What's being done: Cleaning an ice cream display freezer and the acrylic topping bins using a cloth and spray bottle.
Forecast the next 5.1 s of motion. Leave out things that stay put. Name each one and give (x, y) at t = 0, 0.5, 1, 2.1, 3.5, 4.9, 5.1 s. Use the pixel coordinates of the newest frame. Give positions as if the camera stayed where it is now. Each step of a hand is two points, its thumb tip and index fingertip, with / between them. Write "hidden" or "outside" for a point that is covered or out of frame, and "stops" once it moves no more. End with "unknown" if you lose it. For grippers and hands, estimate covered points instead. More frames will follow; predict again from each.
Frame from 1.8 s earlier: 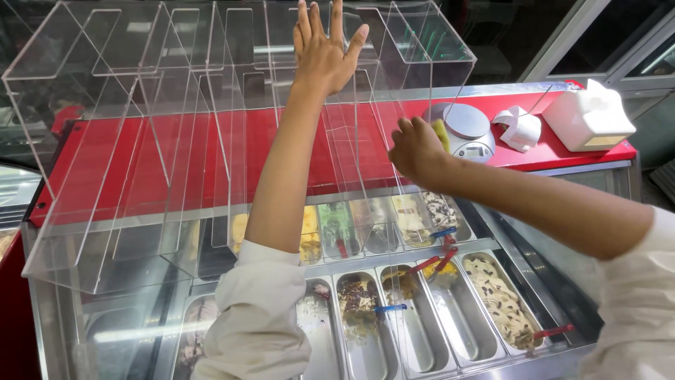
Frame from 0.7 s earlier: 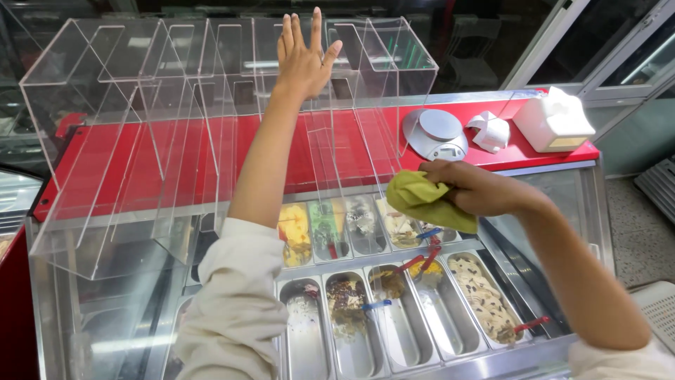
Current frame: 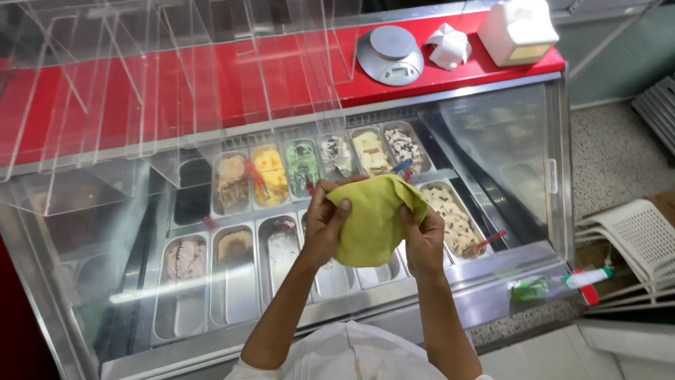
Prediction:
yellow-green cleaning cloth: (371, 218) (432, 262) (428, 291) (588, 333) outside (612, 373) (617, 373)
green spray bottle: (552, 284) (552, 284) (552, 284) outside outside outside outside
left hand: (351, 201)/(347, 194) (403, 243)/(423, 243) (407, 273)/(425, 274) (600, 325)/(595, 331) outside (621, 344)/(619, 366) (626, 346)/(625, 368)
right hand: (405, 208)/(396, 198) (471, 252)/(462, 243) (564, 285)/(640, 315) outside outside outside outside

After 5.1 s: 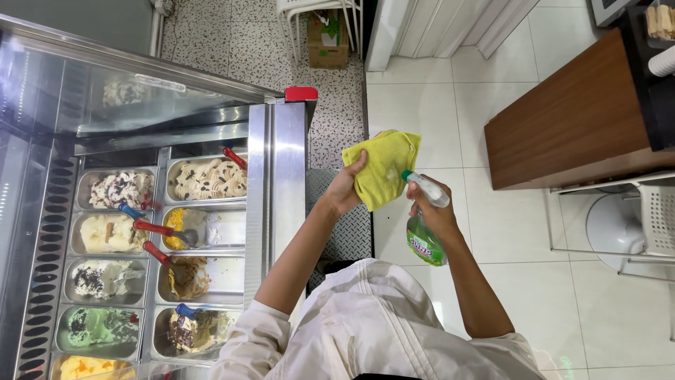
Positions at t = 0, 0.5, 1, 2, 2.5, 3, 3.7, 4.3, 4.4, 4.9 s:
yellow-green cleaning cloth: (383, 167) (382, 168) (382, 168) (247, 329) (224, 369) outside outside outside outside outside
green spray bottle: (426, 229) (427, 232) (425, 234) (303, 174) (302, 192) (302, 192) hidden hidden hidden hidden
left hand: (363, 152)/(382, 153) (363, 150)/(380, 146) (362, 152)/(379, 150) (218, 379)/(221, 343) outside outside outside unknown
right hand: (410, 183)/(407, 190) (413, 186)/(411, 196) (408, 189)/(404, 191) (276, 168)/(297, 133) (245, 296)/(226, 319) outside outside outside outside outside

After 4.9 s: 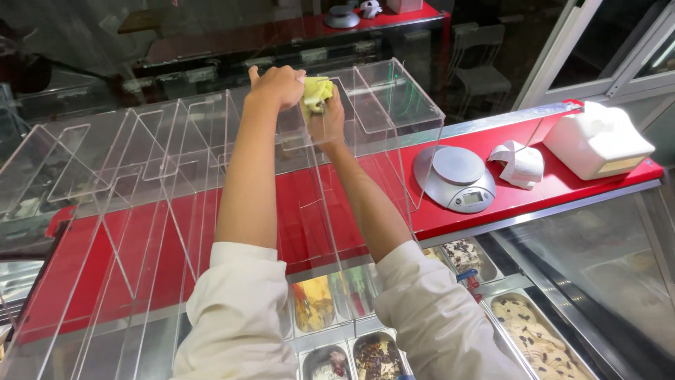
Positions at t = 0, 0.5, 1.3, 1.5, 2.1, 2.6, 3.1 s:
yellow-green cleaning cloth: (316, 92) (335, 86) (340, 81) (341, 80) (340, 93) (325, 108) (325, 97)
right hand: (311, 96)/(318, 81) (330, 109)/(336, 101) (341, 103)/(344, 101) (336, 105)/(337, 105) (336, 115)/(337, 114) (335, 109)/(339, 110) (331, 126)/(328, 120)

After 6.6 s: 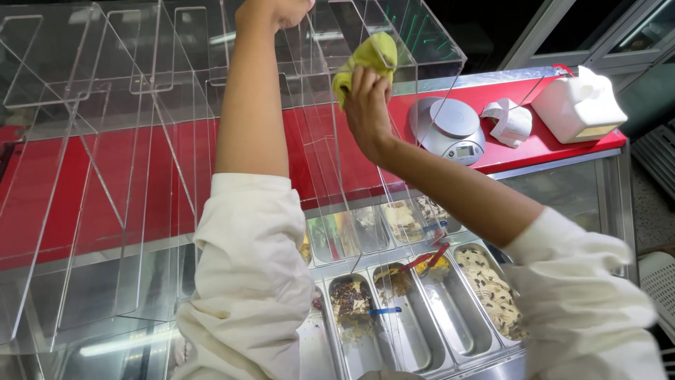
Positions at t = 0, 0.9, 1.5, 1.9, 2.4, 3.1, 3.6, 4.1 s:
yellow-green cleaning cloth: (367, 63) (351, 30) (370, 80) (380, 93) (345, 11) (382, 126) (352, 46) (354, 26)
left hand: (311, 2)/(294, 24) (303, 0)/(301, 15) (304, 4)/(301, 16) (301, 5)/(304, 14) (300, 5)/(301, 13) outside/(292, 10) (298, 0)/(295, 11) (300, 4)/(298, 14)
right hand: (371, 96)/(377, 83) (340, 65)/(341, 54) (370, 124)/(366, 112) (367, 124)/(366, 101) (332, 51)/(339, 39) (385, 163)/(386, 150) (340, 81)/(343, 65) (356, 56)/(346, 28)

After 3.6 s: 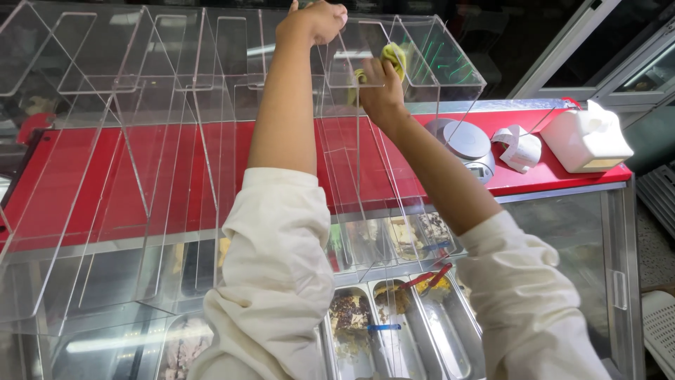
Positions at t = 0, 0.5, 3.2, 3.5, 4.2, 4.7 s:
yellow-green cleaning cloth: (388, 63) (392, 45) (407, 139) (441, 204) (386, 49) (416, 221)
right hand: (373, 95)/(376, 80) (390, 73)/(384, 46) (412, 169)/(413, 159) (443, 224)/(441, 214) (373, 76)/(377, 66) (429, 246)/(426, 234)

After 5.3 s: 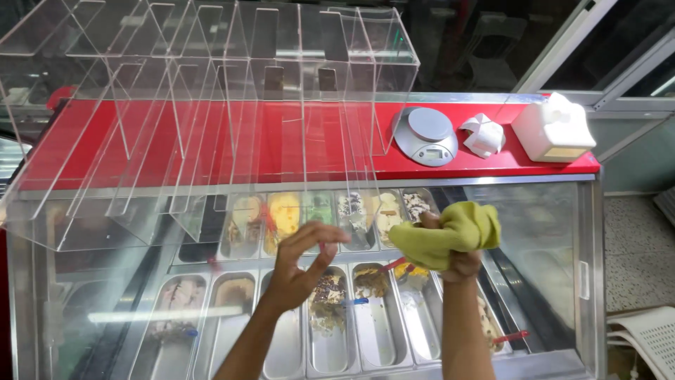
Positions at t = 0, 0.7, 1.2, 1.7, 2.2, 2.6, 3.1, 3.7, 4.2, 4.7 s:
yellow-green cleaning cloth: (447, 234) (407, 301) (438, 201) (330, 63) (333, 83) (332, 115) (340, 61) (345, 156) (346, 59) (357, 145)
left hand: (337, 243)/(348, 237) (388, 343)/(377, 318) (348, 265)/(349, 238) (366, 183)/(369, 172) (366, 180)/(368, 166) (369, 174)/(370, 172) (371, 179)/(371, 165) (345, 170)/(371, 175) (380, 186)/(368, 166) (376, 182)/(365, 163)
right hand: (475, 258)/(450, 232) (415, 320)/(410, 286) (431, 213)/(427, 206) (342, 83)/(345, 77) (341, 90)/(344, 82) (353, 135)/(354, 125) (346, 68)/(344, 61) (371, 170)/(372, 164) (355, 61)/(356, 57) (374, 141)/(372, 133)

